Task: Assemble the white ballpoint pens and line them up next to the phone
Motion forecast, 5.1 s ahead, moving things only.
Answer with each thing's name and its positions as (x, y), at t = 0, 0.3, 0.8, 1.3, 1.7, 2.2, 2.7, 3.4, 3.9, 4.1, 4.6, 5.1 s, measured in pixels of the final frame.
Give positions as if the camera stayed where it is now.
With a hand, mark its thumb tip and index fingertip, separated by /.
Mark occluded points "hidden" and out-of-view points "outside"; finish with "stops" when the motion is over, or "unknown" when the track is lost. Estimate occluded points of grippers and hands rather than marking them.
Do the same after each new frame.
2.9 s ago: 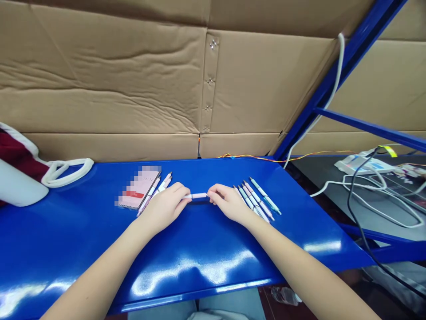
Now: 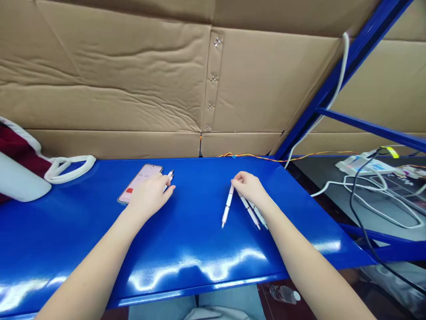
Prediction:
white ballpoint pen: (228, 204) (231, 203) (236, 201) (243, 198) (243, 198) (243, 198) (243, 198) (243, 198) (243, 198) (243, 198) (243, 198) hidden
white ballpoint pen: (168, 182) (166, 183) (187, 192) (195, 198) (197, 202) (194, 198) (194, 198) (194, 198) (185, 202) stops
small dark pen tip: hidden hidden (205, 187) hidden hidden hidden (210, 197) (213, 195) (211, 196) (209, 198) (208, 202) (208, 205)
left hand: (174, 186)/(169, 188) (169, 188)/(164, 188) (185, 194)/(183, 194) (192, 198)/(194, 197) (196, 203)/(194, 200) (193, 199)/(193, 197) (193, 198)/(193, 196) (193, 199)/(193, 198) (189, 201)/(181, 205) (191, 203)/(181, 202) (201, 205)/(199, 206) (198, 209)/(193, 202)
right hand: (234, 181)/(236, 184) (231, 187)/(232, 186) (216, 188)/(212, 181) (208, 200)/(207, 209) (207, 204)/(210, 210) (209, 194)/(210, 204) (207, 200)/(207, 195) (214, 198)/(213, 198) (213, 197)/(212, 197) (208, 201)/(207, 200) (204, 203)/(204, 206) (210, 203)/(207, 199)

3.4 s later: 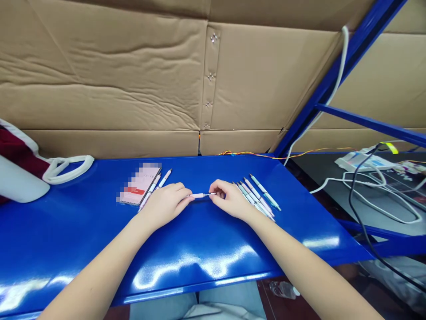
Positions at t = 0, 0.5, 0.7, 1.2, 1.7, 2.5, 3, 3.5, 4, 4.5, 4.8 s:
white ballpoint pen: (192, 196) (184, 200) (184, 201) (184, 202) (184, 204) (181, 196) (183, 194) (186, 197) (184, 192) (182, 192) (186, 195)
small dark pen tip: (212, 194) (210, 195) (207, 197) (207, 200) (207, 203) (205, 203) (205, 203) (205, 203) (205, 203) (209, 193) (205, 192)
left hand: (192, 198)/(192, 197) (188, 200)/(180, 203) (190, 202)/(180, 200) (199, 203)/(198, 204) (196, 208)/(192, 200) (183, 199)/(180, 198) (185, 197)/(183, 195) (187, 200)/(186, 198) (186, 196)/(184, 194) (184, 194)/(183, 193) (187, 198)/(185, 196)
right hand: (213, 197)/(212, 196) (212, 195)/(211, 196) (207, 199)/(206, 198) (203, 202)/(203, 204) (208, 201)/(206, 197) (209, 194)/(207, 196) (212, 190)/(210, 192) (209, 194)/(206, 196) (214, 197)/(205, 193) (210, 196)/(207, 195) (208, 193)/(206, 192)

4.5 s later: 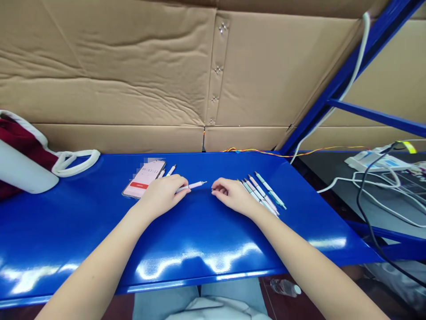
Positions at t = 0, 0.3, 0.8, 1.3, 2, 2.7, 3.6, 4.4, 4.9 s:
white ballpoint pen: (186, 188) (190, 191) (193, 193) (196, 190) (197, 190) (197, 192) (199, 192) (202, 188) (204, 186)
left hand: (189, 190)/(187, 189) (191, 193)/(189, 191) (192, 194)/(192, 193) (196, 192)/(195, 192) (198, 193)/(198, 190) (198, 195)/(198, 195) (197, 193)/(198, 193) (194, 189)/(193, 196) (196, 188)/(194, 193)
right hand: (214, 192)/(212, 192) (213, 190)/(210, 188) (210, 193)/(207, 193) (211, 190)/(212, 190) (213, 187)/(214, 189) (213, 190)/(213, 193) (209, 193)/(210, 193) (217, 184)/(217, 192) (219, 180)/(225, 190)

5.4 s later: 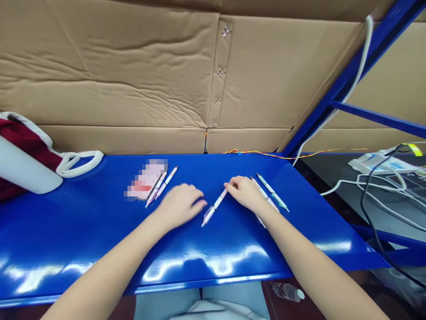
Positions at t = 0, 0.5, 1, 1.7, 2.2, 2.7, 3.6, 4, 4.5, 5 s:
white ballpoint pen: (215, 206) hidden hidden (250, 195) stops
white ballpoint pen: (164, 184) (171, 179) (198, 188) (202, 197) (201, 193) (201, 193) (201, 195) (199, 197) (192, 193) (199, 199)
left hand: (206, 203)/(202, 200) (173, 182)/(168, 182) (195, 190)/(194, 190) (199, 198)/(199, 199) (198, 196)/(199, 196) (200, 196)/(198, 196) (200, 197)/(199, 200) (199, 198)/(200, 197) (196, 195)/(197, 193) (205, 202)/(203, 201)
right hand: (226, 182)/(232, 191) (231, 185)/(237, 182) (217, 190)/(213, 195) (214, 198)/(214, 202) (214, 192)/(217, 199) (214, 192)/(214, 195) (215, 197)/(217, 195) (214, 197)/(214, 192) (220, 191)/(218, 192) (209, 199)/(206, 200)

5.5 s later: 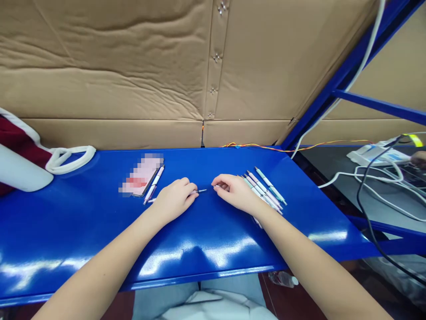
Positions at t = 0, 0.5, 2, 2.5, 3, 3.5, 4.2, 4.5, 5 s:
small dark pen tip: (216, 187) hidden (218, 206) (218, 206) (218, 206) (218, 206) (212, 189) stops
left hand: (196, 193)/(195, 193) (206, 198)/(204, 191) (186, 192)/(183, 191) (188, 192)/(186, 192) (191, 194)/(189, 193) (191, 194)/(189, 193) (191, 194)/(189, 193) (193, 196)/(191, 195) (194, 193)/(193, 191)
right hand: (216, 188)/(212, 188) (207, 192)/(212, 193) (219, 184)/(217, 185) (217, 185)/(215, 188) (215, 188)/(212, 191) (212, 194)/(210, 182) (213, 190)/(212, 190) (211, 192)/(210, 193) (210, 190)/(209, 190)

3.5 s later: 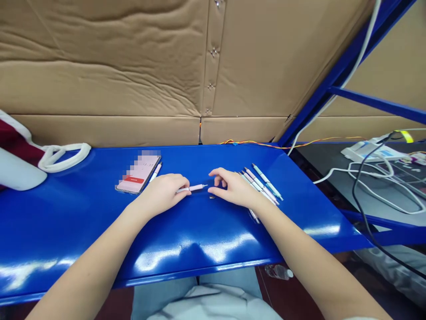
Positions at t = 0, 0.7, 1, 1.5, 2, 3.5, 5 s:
white ballpoint pen: (188, 188) (187, 189) (189, 191) (192, 187) (193, 187) (194, 187) (235, 196)
small dark pen tip: (212, 196) (210, 185) (207, 188) (208, 186) (210, 184) hidden hidden
right hand: (210, 190)/(208, 179) (211, 186)/(210, 187) (209, 189)/(208, 190) (208, 187)/(207, 187) (210, 185)/(210, 185) (209, 188)/(209, 187) (225, 166)/(224, 169)

